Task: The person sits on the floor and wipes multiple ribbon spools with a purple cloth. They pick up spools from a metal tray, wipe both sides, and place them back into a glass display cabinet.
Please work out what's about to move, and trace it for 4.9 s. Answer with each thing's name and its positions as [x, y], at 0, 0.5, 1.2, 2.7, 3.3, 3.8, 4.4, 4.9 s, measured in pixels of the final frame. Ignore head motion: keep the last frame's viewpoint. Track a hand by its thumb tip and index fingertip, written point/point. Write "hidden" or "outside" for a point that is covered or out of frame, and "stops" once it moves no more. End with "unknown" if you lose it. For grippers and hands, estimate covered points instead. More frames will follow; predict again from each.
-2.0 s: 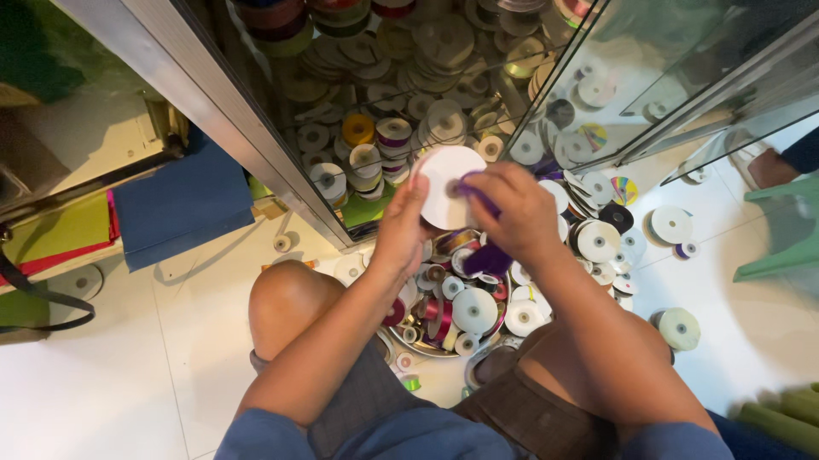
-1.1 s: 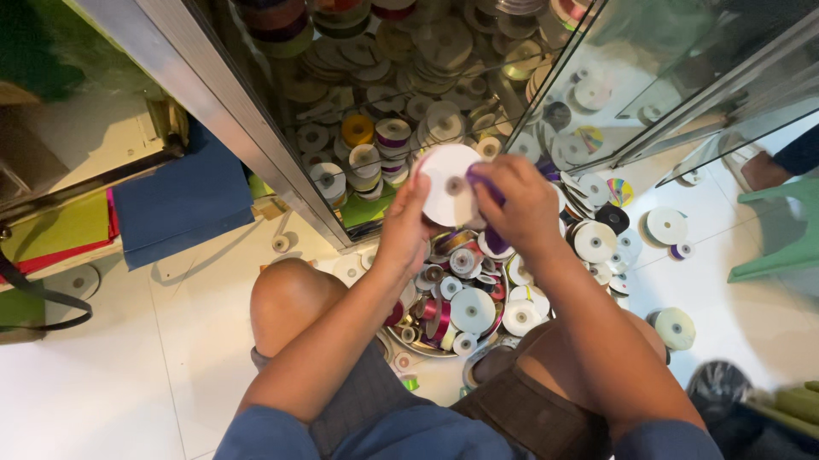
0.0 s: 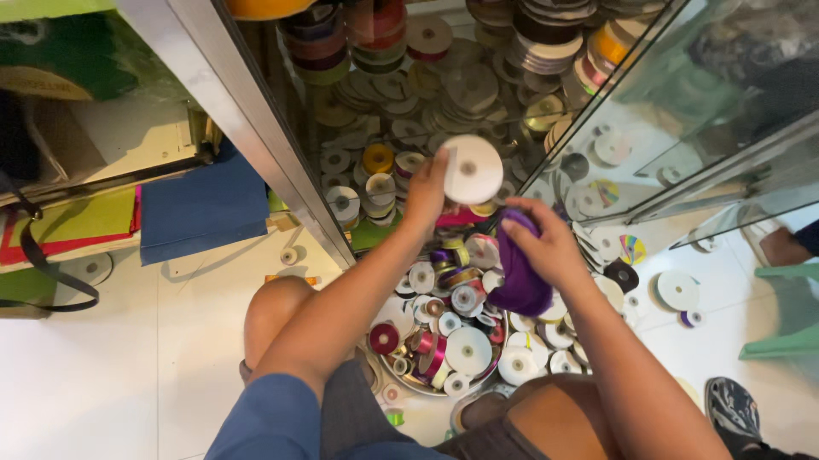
purple cloth: [520, 266] [523, 284] [515, 275] [669, 293] [684, 282] [564, 243] [478, 205] [470, 241]
white spool of red ribbon: [468, 169] [446, 55] [438, 37] hidden hidden hidden hidden hidden
white spool of dark brown ribbon: [558, 246] [558, 246] [558, 246] [558, 246] [536, 261] [495, 243] [462, 237] [472, 239]
left hand: [447, 159]/[456, 175] [445, 53]/[432, 59] [464, 55]/[455, 43] [535, 308]/[536, 306] [544, 271]/[522, 251] [492, 252]/[479, 230] [426, 214]/[461, 208] [438, 214]/[469, 216]
right hand: [505, 234]/[507, 210] [506, 274]/[500, 252] [499, 273]/[494, 250] [661, 282]/[664, 268] [677, 266]/[681, 255] [555, 248]/[555, 221] [474, 222]/[475, 195] [467, 258]/[462, 231]

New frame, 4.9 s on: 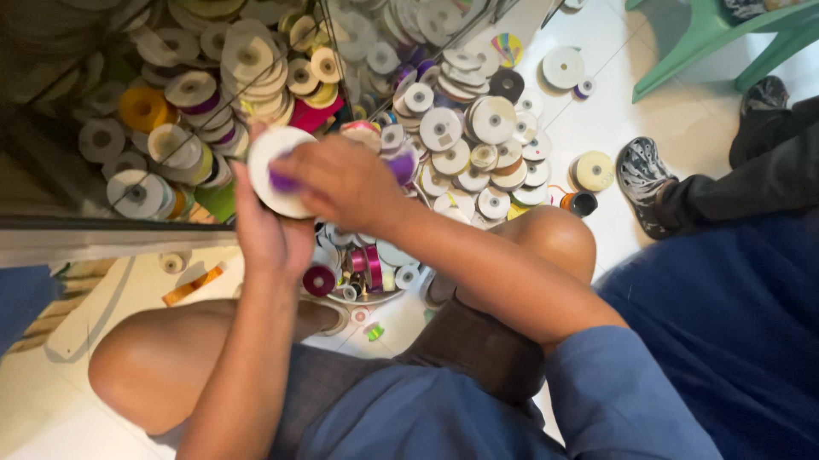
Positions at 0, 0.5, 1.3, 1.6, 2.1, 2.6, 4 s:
purple cloth: [289, 176] [296, 211] [338, 186] [290, 208] [321, 222] [336, 189] [295, 158]
white spool of dark brown ribbon: [289, 172] [281, 176] [300, 209] [309, 228] [293, 198] [313, 198] [301, 203]
left hand: [228, 166]/[273, 143] [220, 173]/[267, 148] [285, 180]/[306, 145] [298, 192]/[319, 165] [287, 200]/[303, 147] [366, 214]/[323, 155] [278, 177]/[307, 157]
right hand: [298, 199]/[272, 170] [307, 226]/[282, 204] [317, 155]/[314, 134] [276, 206]/[281, 199] [313, 177]/[297, 118] [324, 124]/[312, 83] [273, 167]/[274, 119]

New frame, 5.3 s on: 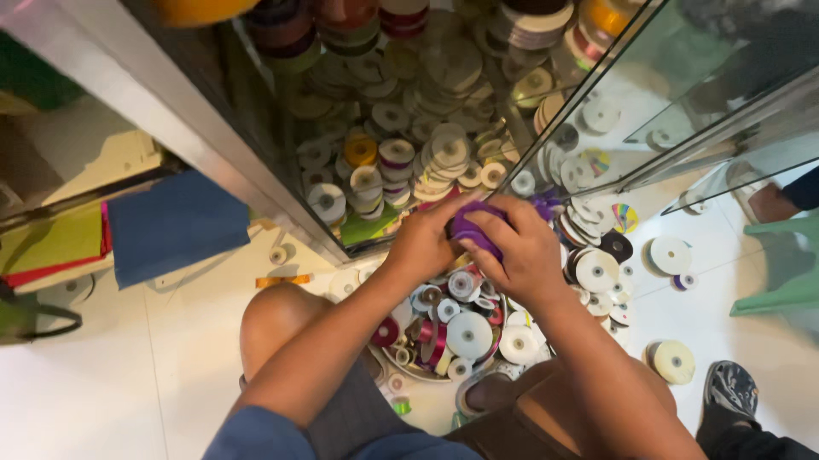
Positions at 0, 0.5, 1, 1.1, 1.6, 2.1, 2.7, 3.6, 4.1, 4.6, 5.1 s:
purple cloth: [475, 226] [502, 243] [506, 248] [499, 268] [496, 264] [513, 235] [503, 241] [494, 247] [502, 272] [502, 250] [490, 252]
white spool of dark brown ribbon: [456, 230] [473, 222] [477, 233] [485, 234] [483, 232] [477, 229] [473, 228] [469, 228] [489, 233] [473, 234] [474, 234]
left hand: [469, 254]/[480, 202] [478, 254]/[482, 209] [479, 253]/[491, 208] [485, 257]/[498, 209] [477, 261]/[492, 214] [486, 257]/[489, 210] [477, 251]/[488, 205] [473, 259]/[486, 206] [487, 261]/[494, 217] [482, 263]/[494, 210] [467, 265]/[490, 214]
right hand: [470, 249]/[470, 224] [510, 200]/[504, 195] [508, 215]/[506, 209] [514, 209]/[507, 211] [515, 210]/[506, 209] [515, 213]/[510, 205] [498, 221]/[503, 213] [475, 267]/[484, 235] [522, 214]/[502, 218] [486, 272]/[489, 236] [475, 271]/[482, 245]

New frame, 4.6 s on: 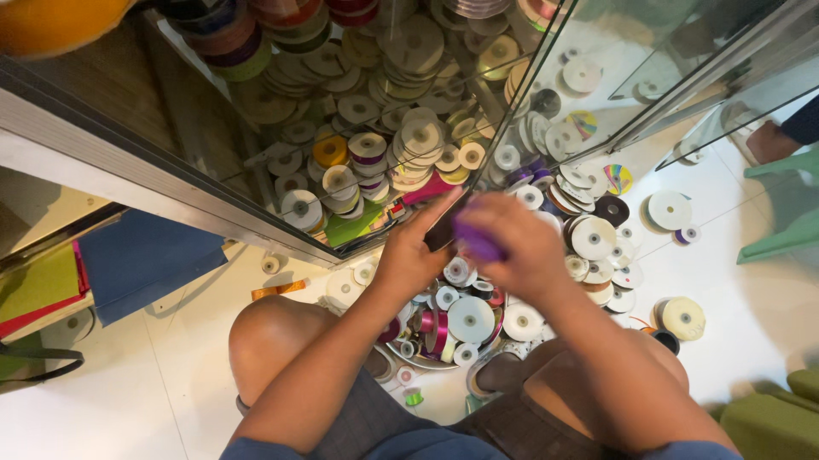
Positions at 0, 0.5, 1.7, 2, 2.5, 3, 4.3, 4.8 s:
purple cloth: [476, 238] [464, 242] [456, 249] [468, 266] [473, 272] [516, 235] [463, 263] [516, 221]
left hand: [459, 253]/[462, 197] [444, 256]/[459, 202] [454, 250]/[462, 202] [459, 248]/[464, 200] [460, 245]/[454, 206] [464, 252]/[470, 235] [440, 246]/[395, 204] [453, 253]/[448, 205]
right hand: [464, 263]/[460, 225] [450, 264]/[453, 236] [446, 270]/[446, 245] [471, 220]/[480, 205] [491, 235]/[490, 219] [495, 239]/[496, 214] [463, 237]/[471, 206] [494, 228]/[517, 180]

